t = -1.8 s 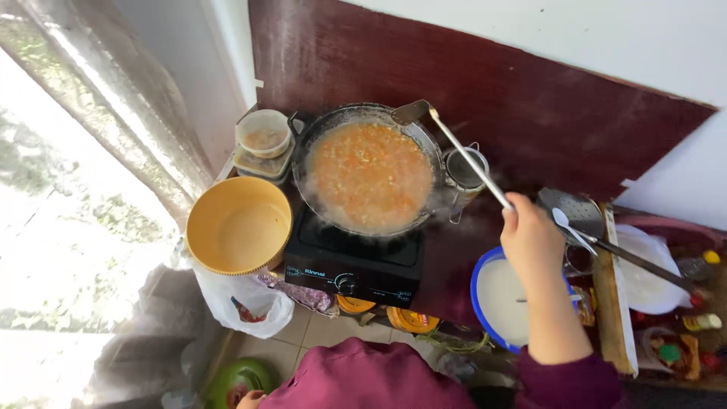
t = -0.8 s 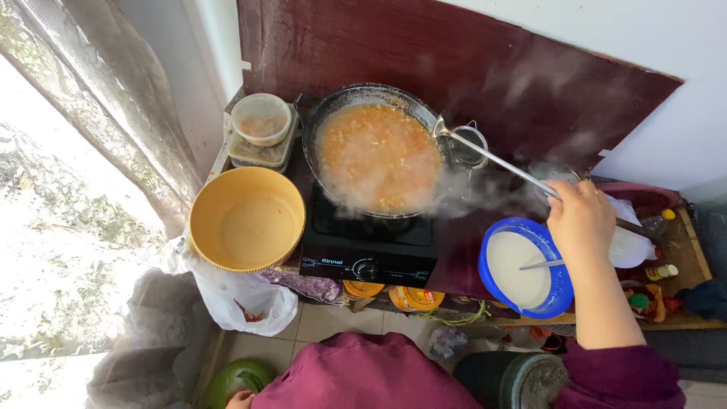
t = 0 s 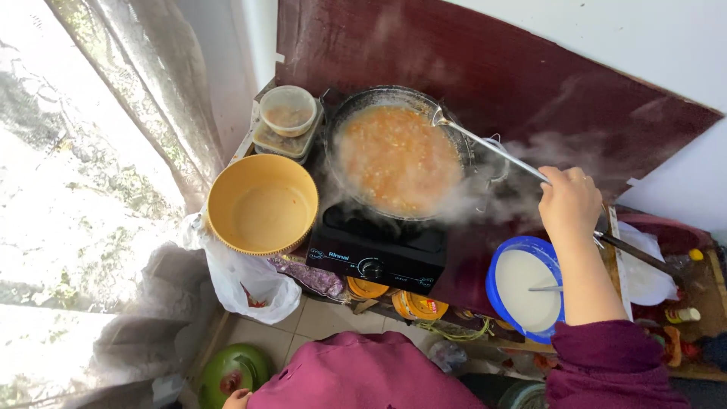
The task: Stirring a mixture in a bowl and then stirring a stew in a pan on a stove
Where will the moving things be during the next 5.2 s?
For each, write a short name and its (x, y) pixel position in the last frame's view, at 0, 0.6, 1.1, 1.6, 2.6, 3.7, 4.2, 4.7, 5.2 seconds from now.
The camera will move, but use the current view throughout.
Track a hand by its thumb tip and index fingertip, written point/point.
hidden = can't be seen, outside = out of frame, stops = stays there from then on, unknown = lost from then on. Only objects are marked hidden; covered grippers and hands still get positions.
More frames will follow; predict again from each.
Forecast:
long-handled metal spatula: (495, 149) (458, 115) (465, 106) (453, 118) (458, 142) (472, 175) (465, 172) (428, 174) (462, 143)
right hand: (549, 186)/(542, 171) (517, 139)/(515, 128) (520, 155)/(513, 147) (495, 168)/(493, 174) (487, 206)/(487, 196) (485, 245)/(489, 237) (482, 245)/(486, 236) (453, 260)/(453, 248) (493, 201)/(496, 203)

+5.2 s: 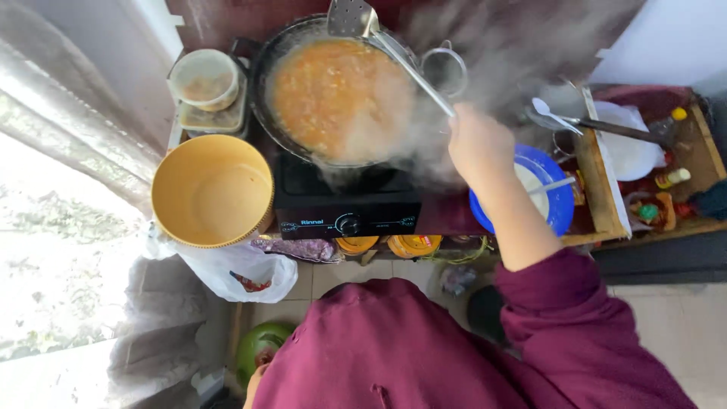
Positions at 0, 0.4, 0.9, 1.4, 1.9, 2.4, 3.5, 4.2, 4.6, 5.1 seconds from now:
long-handled metal spatula: (404, 64) (379, 66) (392, 54) (377, 93) (416, 100) (426, 136) (391, 103) (383, 48) (348, 65) (371, 50)
left hand: (283, 344)/(277, 345) (291, 360)/(284, 359) (309, 355)/(304, 354) (328, 380)/(323, 380) (323, 375)/(319, 374) (322, 380)/(317, 380) (294, 369)/(291, 367) (297, 367)/(294, 365) (298, 376)/(293, 376) (296, 377)/(293, 376)
right hand: (454, 121)/(458, 122) (426, 112)/(424, 93) (468, 89)/(465, 82) (444, 87)/(458, 98) (495, 115)/(501, 119) (505, 142)/(513, 141) (461, 128)/(462, 121) (458, 84)/(456, 83) (422, 80)/(419, 80) (446, 65)/(441, 65)

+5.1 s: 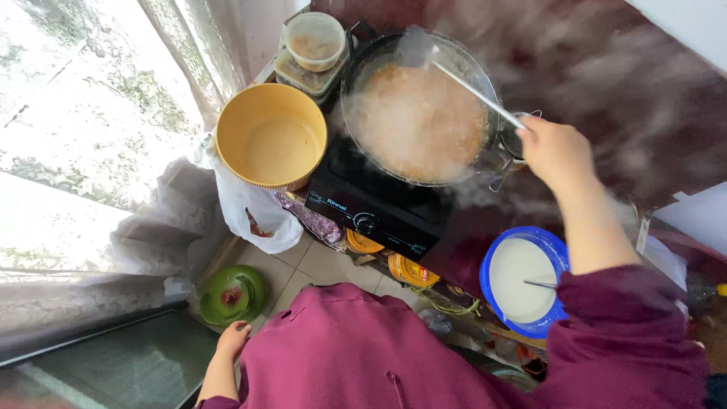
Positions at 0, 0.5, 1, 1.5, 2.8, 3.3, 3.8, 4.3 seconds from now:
long-handled metal spatula: (466, 85) (453, 120) (478, 81) (457, 127) (481, 85) (481, 132) (477, 83) (458, 145)
left hand: (251, 325)/(249, 323) (247, 331)/(245, 329) (254, 317)/(250, 314) (262, 325)/(260, 323) (266, 315)/(269, 312) (263, 322)/(265, 320) (271, 314)/(271, 311) (268, 315)/(269, 312)
right hand: (524, 132)/(521, 129) (533, 146)/(526, 136) (530, 135)/(529, 129) (516, 169)/(508, 168) (520, 143)/(523, 131) (559, 170)/(549, 157) (518, 148)/(517, 133) (517, 196)/(517, 184)

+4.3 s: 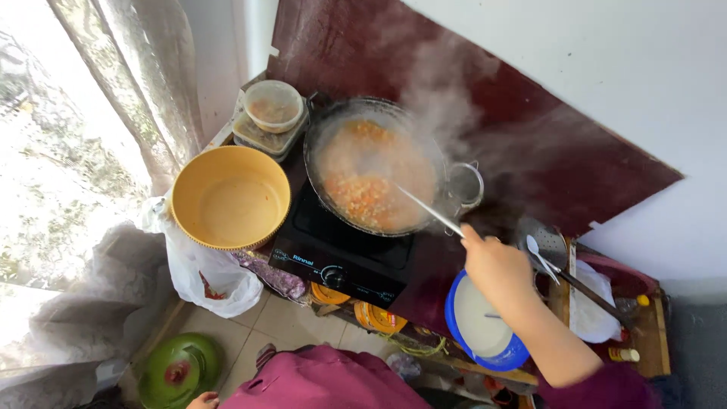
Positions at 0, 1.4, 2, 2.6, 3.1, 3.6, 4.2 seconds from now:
long-handled metal spatula: (416, 200) (404, 169) (431, 189) (427, 205) (434, 207) (428, 225) (479, 216)
left hand: (225, 392)/(226, 388) (215, 381)/(217, 377) (218, 378)/(220, 373) (219, 384)/(220, 382) (222, 381)/(223, 376) (220, 383)/(220, 379) (231, 395)/(232, 391)
right hand: (472, 242)/(470, 231) (451, 202)/(447, 201) (492, 240)/(489, 231) (491, 249)/(485, 240) (503, 249)/(496, 236) (495, 264)/(490, 251) (557, 239)/(542, 227)

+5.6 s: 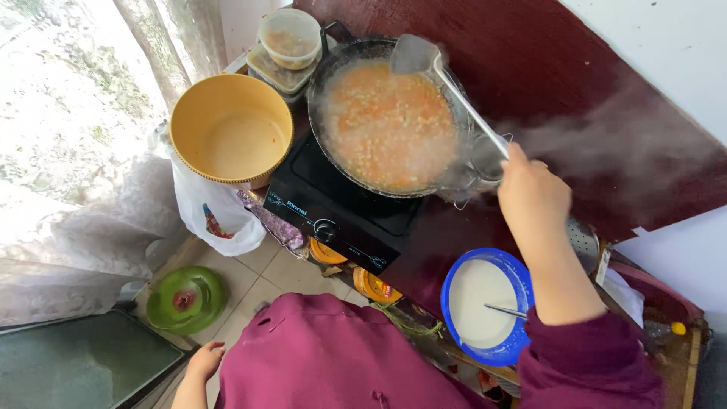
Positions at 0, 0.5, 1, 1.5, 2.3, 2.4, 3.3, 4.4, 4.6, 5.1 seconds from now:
long-handled metal spatula: (461, 99) (423, 129) (418, 90) (469, 104) (467, 110) (466, 95) (427, 98) (422, 125) (449, 151) (424, 164)
left hand: (225, 346)/(228, 342) (217, 319)/(220, 316) (213, 309)/(215, 306) (205, 322)/(208, 320) (208, 315)/(211, 316) (210, 311)/(213, 310) (213, 302)/(217, 302) (207, 305)/(210, 304) (201, 311)/(205, 312) (211, 304)/(214, 301)
right hand: (509, 163)/(512, 156) (476, 181)/(470, 173) (468, 146)/(467, 134) (528, 162)/(528, 153) (522, 181)/(520, 162) (510, 169)/(509, 152) (472, 167)/(468, 150) (467, 178)/(465, 170) (508, 214)/(506, 198) (494, 220)/(486, 205)

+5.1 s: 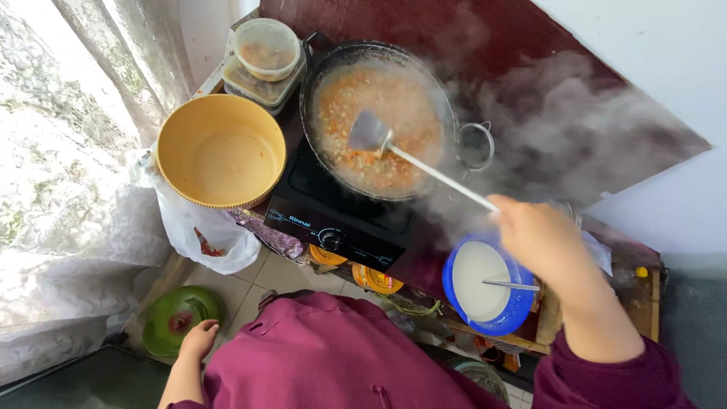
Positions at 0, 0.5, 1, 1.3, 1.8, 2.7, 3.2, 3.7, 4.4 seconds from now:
long-handled metal spatula: (425, 167) (452, 165) (423, 182) (461, 186) (463, 173) (396, 185) (387, 163) (423, 111) (421, 126)
right hand: (497, 213)/(486, 199) (519, 216)/(509, 207) (492, 230)/(487, 225) (542, 229)/(531, 214) (535, 226)/(527, 212) (461, 233)/(467, 233) (450, 211)/(457, 210) (485, 169)/(484, 164) (490, 151)/(478, 142)

